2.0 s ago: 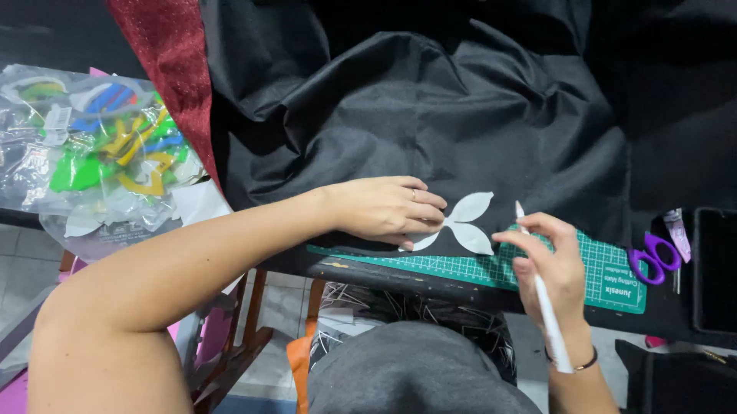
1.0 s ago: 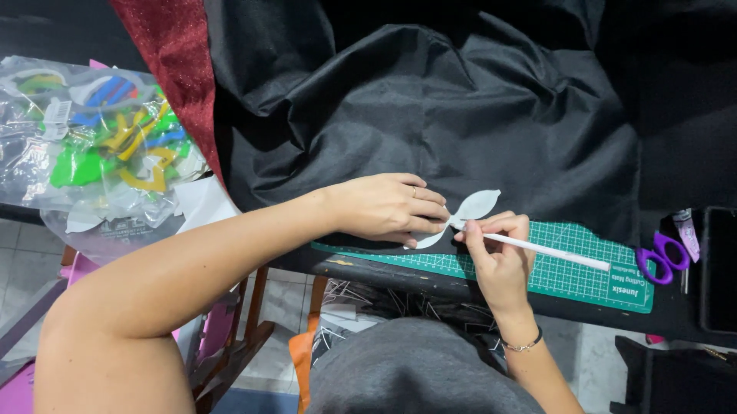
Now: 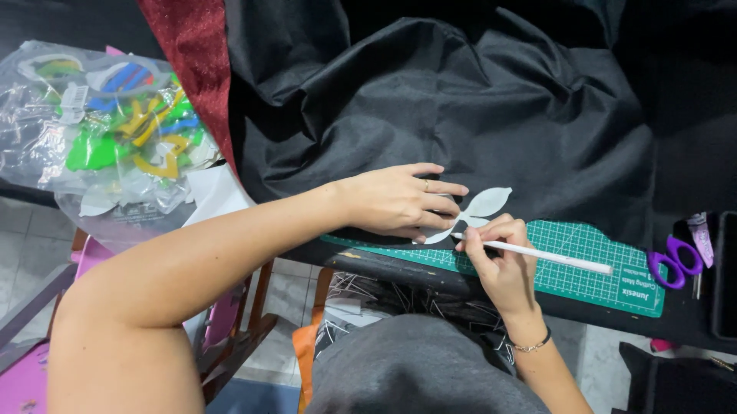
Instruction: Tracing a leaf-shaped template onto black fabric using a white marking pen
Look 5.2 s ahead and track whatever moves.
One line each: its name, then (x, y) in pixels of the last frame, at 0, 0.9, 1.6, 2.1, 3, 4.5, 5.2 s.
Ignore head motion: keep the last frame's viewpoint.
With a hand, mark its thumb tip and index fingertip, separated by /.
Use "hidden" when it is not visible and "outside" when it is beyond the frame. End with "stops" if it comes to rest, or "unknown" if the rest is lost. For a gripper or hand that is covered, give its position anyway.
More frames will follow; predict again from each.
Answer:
white marking pencil: (532, 252) (511, 251) (492, 251) (487, 260) (547, 209) (475, 187) (474, 190)
left hand: (423, 240)/(451, 225) (421, 240)/(450, 225) (424, 241)/(451, 225) (425, 242)/(450, 225) (430, 234)/(437, 228) (463, 281)/(450, 235) (462, 281)/(449, 233)
right hand: (471, 230)/(485, 236) (447, 236)/(462, 240) (428, 239)/(445, 244) (422, 244)/(439, 249) (509, 200)/(514, 201) (428, 220)/(446, 206) (427, 219)/(445, 208)

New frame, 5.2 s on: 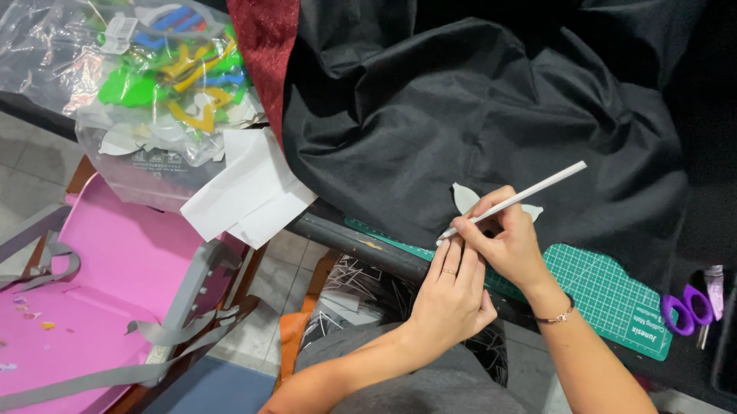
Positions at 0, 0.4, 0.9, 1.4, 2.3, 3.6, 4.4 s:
white marking pencil: (512, 201) (530, 195) (520, 201) (529, 202) (542, 205) (546, 239) (578, 216)
white four-leaf template: (480, 220) (480, 220) (480, 220) (480, 220) (480, 220) (489, 233) (491, 233)
right hand: (457, 222)/(478, 214) (472, 210)/(498, 204) (461, 219)/(483, 212) (469, 214)/(490, 211) (481, 210)/(503, 211) (529, 228)/(501, 247) (521, 212)/(543, 213)

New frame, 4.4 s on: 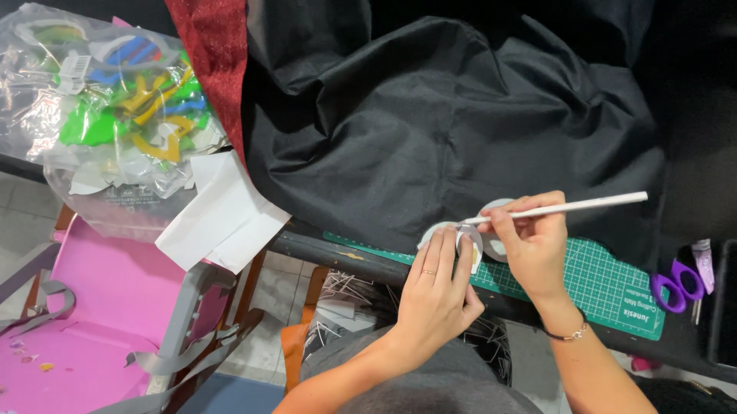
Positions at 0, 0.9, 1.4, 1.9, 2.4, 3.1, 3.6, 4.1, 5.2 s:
white marking pencil: (553, 209) (547, 224) (546, 219) (524, 213) (517, 227) (497, 224) (493, 232) (611, 225) (611, 229)
white four-leaf template: (473, 231) (472, 228) (471, 229) (467, 229) (471, 230) (459, 217) (458, 212) (472, 221) (472, 221)
left hand: (465, 285)/(465, 239) (466, 287)/(467, 235) (464, 287)/(465, 236) (463, 286)/(462, 233) (463, 287)/(459, 235) (461, 281)/(459, 230) (459, 259)/(455, 223) (466, 262)/(471, 219) (466, 269)/(481, 226)
right hand: (497, 210)/(519, 209) (487, 214)/(510, 221) (490, 207)/(508, 217) (464, 210)/(486, 211) (476, 234)/(469, 216) (476, 218)/(462, 219) (467, 220)/(459, 218) (608, 199)/(550, 191) (550, 202)/(570, 217)

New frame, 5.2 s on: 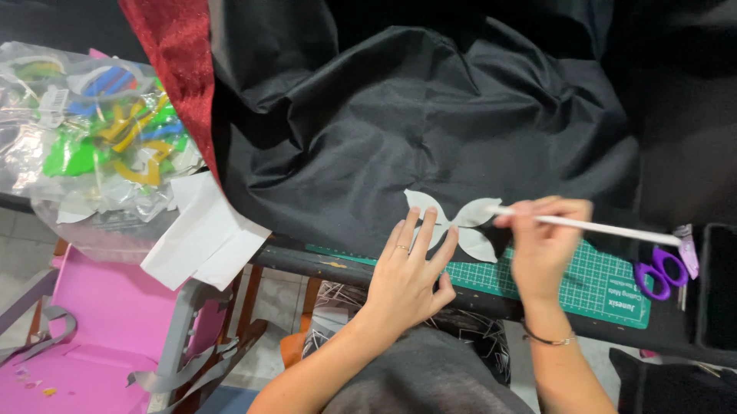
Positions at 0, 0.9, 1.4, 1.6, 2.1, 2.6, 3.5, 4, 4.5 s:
white marking pencil: (582, 224) (515, 273) (511, 275) (503, 277) (561, 246) (541, 228) (534, 235) (531, 231) (550, 227)
right hand: (522, 201)/(543, 214) (486, 250)/(493, 238) (486, 255)/(488, 241) (488, 253)/(487, 241) (554, 218)/(507, 203) (485, 211)/(501, 220) (480, 214)/(494, 224) (476, 212)/(494, 222) (493, 205)/(506, 214)

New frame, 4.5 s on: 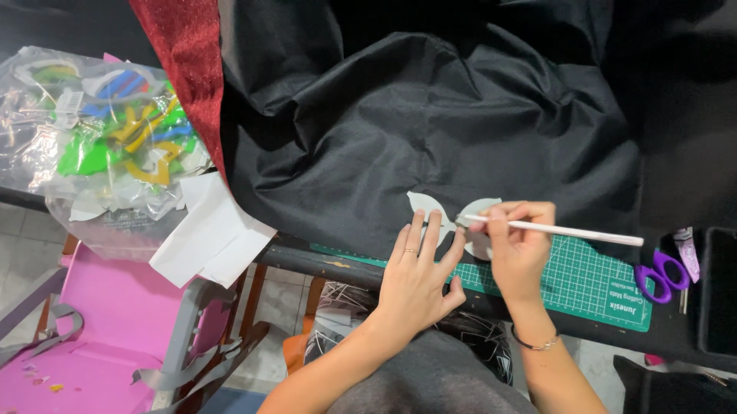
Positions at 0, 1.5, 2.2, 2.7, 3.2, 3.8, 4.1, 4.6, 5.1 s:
white marking pencil: (552, 229) (513, 243) (494, 209) (480, 207) (479, 208) (472, 208) stops
right hand: (496, 207)/(508, 216) (465, 222)/(476, 226) (439, 197)/(450, 201) (427, 195)/(438, 198) (427, 193)/(439, 198) (422, 195)/(435, 199) stops

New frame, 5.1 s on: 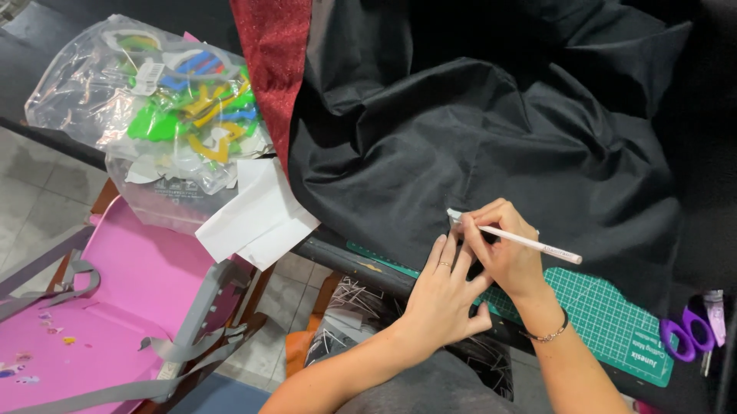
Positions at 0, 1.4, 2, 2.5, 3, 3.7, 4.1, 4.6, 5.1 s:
white marking pencil: (516, 239) (519, 233) (522, 231) (514, 271) (514, 270) (533, 250) (529, 247) (530, 243) (550, 238)
left hand: (484, 307)/(496, 260) (483, 305)/(495, 257) (485, 300)/(498, 253) (487, 302)/(495, 255) (455, 303)/(471, 255) (452, 293)/(464, 256) stops
right hand: (465, 219)/(477, 225) (464, 217)/(481, 224) (466, 218)/(483, 224) (496, 247)/(491, 241) (499, 247)/(491, 238) (475, 226)/(495, 234) (475, 228)/(495, 235) (473, 228)/(493, 234) (488, 235)/(509, 238)

